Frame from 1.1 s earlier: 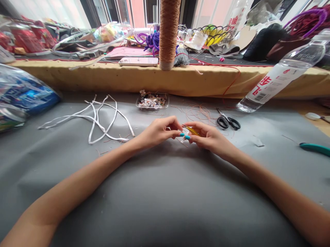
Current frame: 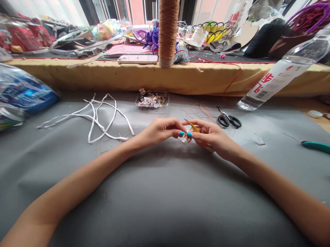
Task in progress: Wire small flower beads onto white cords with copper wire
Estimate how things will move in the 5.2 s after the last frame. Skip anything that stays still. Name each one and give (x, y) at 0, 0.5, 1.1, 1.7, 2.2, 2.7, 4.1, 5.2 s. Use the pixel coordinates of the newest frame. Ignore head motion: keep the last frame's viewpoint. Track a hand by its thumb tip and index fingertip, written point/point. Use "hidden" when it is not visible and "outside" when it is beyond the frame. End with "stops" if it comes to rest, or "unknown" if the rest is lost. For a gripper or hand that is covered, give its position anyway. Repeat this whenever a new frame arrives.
yellow tweezers: (199, 133) (199, 132) (199, 130) (202, 129) (199, 137) (200, 140) (202, 145) (203, 141)
short white cord piece with copper wire (flower shape): (185, 135) (184, 134) (185, 128) (175, 129) (184, 125) (184, 126) (189, 129) (193, 127)
left hand: (183, 133)/(185, 135) (181, 130)/(187, 130) (185, 133)/(187, 127) (170, 116)/(174, 119) (178, 119)/(176, 112) (182, 141)/(184, 140) (179, 137)/(190, 137) (184, 135)/(186, 135)
right hand: (187, 134)/(181, 124) (188, 134)/(181, 124) (188, 131)/(184, 123) (189, 128)/(187, 129) (185, 136)/(188, 142) (185, 136)/(195, 141) (187, 135)/(202, 142) (188, 132)/(199, 141)

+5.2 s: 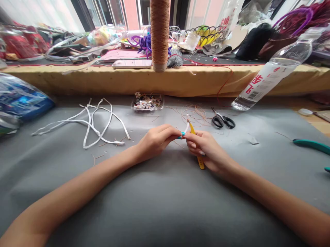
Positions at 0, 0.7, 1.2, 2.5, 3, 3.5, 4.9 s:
left hand: (178, 138)/(180, 137) (176, 137)/(182, 138) (177, 136)/(180, 136) (181, 142)/(184, 139) (175, 130)/(179, 127) (175, 132)/(177, 133) (178, 136)/(179, 131)
right hand: (181, 135)/(193, 142) (182, 135)/(193, 144) (181, 136)/(181, 142) (181, 133)/(192, 148) (184, 129)/(185, 138) (182, 131)/(185, 142) (184, 129)/(189, 138)

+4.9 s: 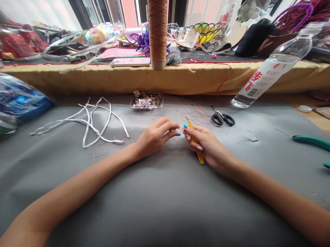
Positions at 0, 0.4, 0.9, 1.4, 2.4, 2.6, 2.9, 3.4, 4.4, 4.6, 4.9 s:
yellow tweezers: (195, 140) (194, 139) (194, 140) (195, 140) (195, 140) (194, 140) (194, 141) (203, 121) (209, 130) stops
short white cord piece with copper wire (flower shape): (183, 130) (182, 131) (181, 132) (181, 132) (181, 133) (181, 132) (180, 133) (173, 122) (137, 69) (133, 73) (161, 101)
left hand: (177, 133)/(178, 129) (177, 132)/(174, 131) (175, 133)/(178, 135) (178, 135)/(175, 131) (176, 132)/(177, 131) (175, 131)/(176, 132) (175, 132)/(177, 134) (170, 123)/(175, 120) (137, 68)/(137, 66) (129, 64)/(129, 66) (156, 100)/(159, 98)
right hand: (183, 127)/(189, 135) (182, 127)/(187, 136) (180, 129)/(187, 138) (181, 129)/(188, 136) (180, 130)/(187, 136) (179, 130)/(187, 136) (178, 130)/(187, 137) (194, 119)/(199, 97) outside/(73, 229) outside/(90, 203) (173, 150)/(164, 133)

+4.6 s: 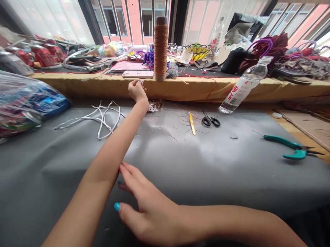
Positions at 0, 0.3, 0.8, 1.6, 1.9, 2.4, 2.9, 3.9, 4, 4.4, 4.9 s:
yellow tweezers: (192, 123) (192, 123) (209, 104) (210, 106) (215, 105) (234, 106) (209, 111) (188, 132) (186, 138) (188, 128) (187, 126)
short white cord piece with copper wire (flower shape): (141, 82) (163, 105) (172, 131) (167, 134) (167, 135) stops
left hand: (138, 76)/(138, 77) (159, 104)/(161, 102) (163, 124)/(168, 121) (164, 131)/(172, 131) (160, 131)/(169, 135) (163, 132)/(168, 135) (163, 134)/(166, 132) (166, 137)/(168, 137) stops
right hand: (118, 210)/(117, 165) (171, 137)/(164, 127) (213, 102)/(207, 95) (204, 106)/(202, 103) (207, 104)/(209, 110) (213, 99)/(213, 96) (191, 108)/(191, 113) (173, 132)/(171, 132) (173, 135)/(169, 136) (173, 131)/(171, 132) (174, 129)/(173, 129)

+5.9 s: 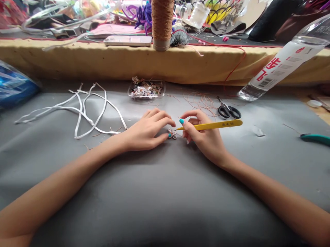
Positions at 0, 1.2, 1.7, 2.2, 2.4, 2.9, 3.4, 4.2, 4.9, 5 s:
yellow tweezers: (209, 126) (210, 126) (202, 136) (201, 128) (201, 131) (201, 125) (203, 132) (204, 127) (216, 123) (212, 123)
short white cord piece with copper wire (flower shape): (172, 134) (166, 135) (166, 137) (167, 137) (167, 139) (170, 140) (169, 137) (175, 139) (170, 136) (169, 135)
left hand: (169, 134)/(174, 129) (158, 127)/(168, 134) (157, 131)/(169, 138) (158, 131)/(169, 138) (162, 134)/(170, 139) (160, 135)/(172, 142) (169, 140)/(170, 137) (162, 133)/(174, 139) (165, 134)/(170, 136) (167, 134)/(169, 132)
right hand: (181, 121)/(182, 120) (182, 123)/(182, 120) (177, 130)/(174, 127) (177, 128)/(175, 130) (175, 129)/(180, 138) (177, 125)/(172, 127) (177, 135)/(176, 134) (180, 133)/(175, 130) (189, 128)/(186, 122) (189, 127)/(186, 121)

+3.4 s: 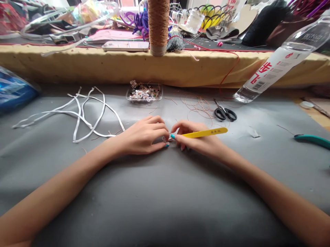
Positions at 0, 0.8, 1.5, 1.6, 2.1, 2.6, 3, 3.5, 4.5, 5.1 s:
yellow tweezers: (199, 134) (199, 130) (211, 125) (207, 125) (200, 132) (198, 137) (194, 149) (202, 148) (199, 139) (202, 133)
short white cord piece with copper wire (flower shape): (167, 139) (172, 141) (167, 139) (167, 138) (166, 141) (166, 140) (167, 141) (169, 134) (162, 126) (172, 125)
left hand: (166, 142)/(167, 139) (159, 135)/(171, 141) (162, 136)/(167, 139) (164, 137)/(166, 135) (163, 138)/(168, 142) (163, 139)/(167, 142) (162, 141)/(168, 143) (162, 132)/(167, 127) (158, 120)/(165, 123) (171, 127)/(170, 123)
right hand: (174, 137)/(173, 136) (176, 135)/(172, 133) (185, 130)/(182, 124) (185, 129)/(182, 124) (176, 134)/(174, 130) (174, 137)/(173, 133) (173, 140)/(178, 140) (177, 135)/(182, 133) (175, 129)/(171, 124) (175, 126)/(172, 126)

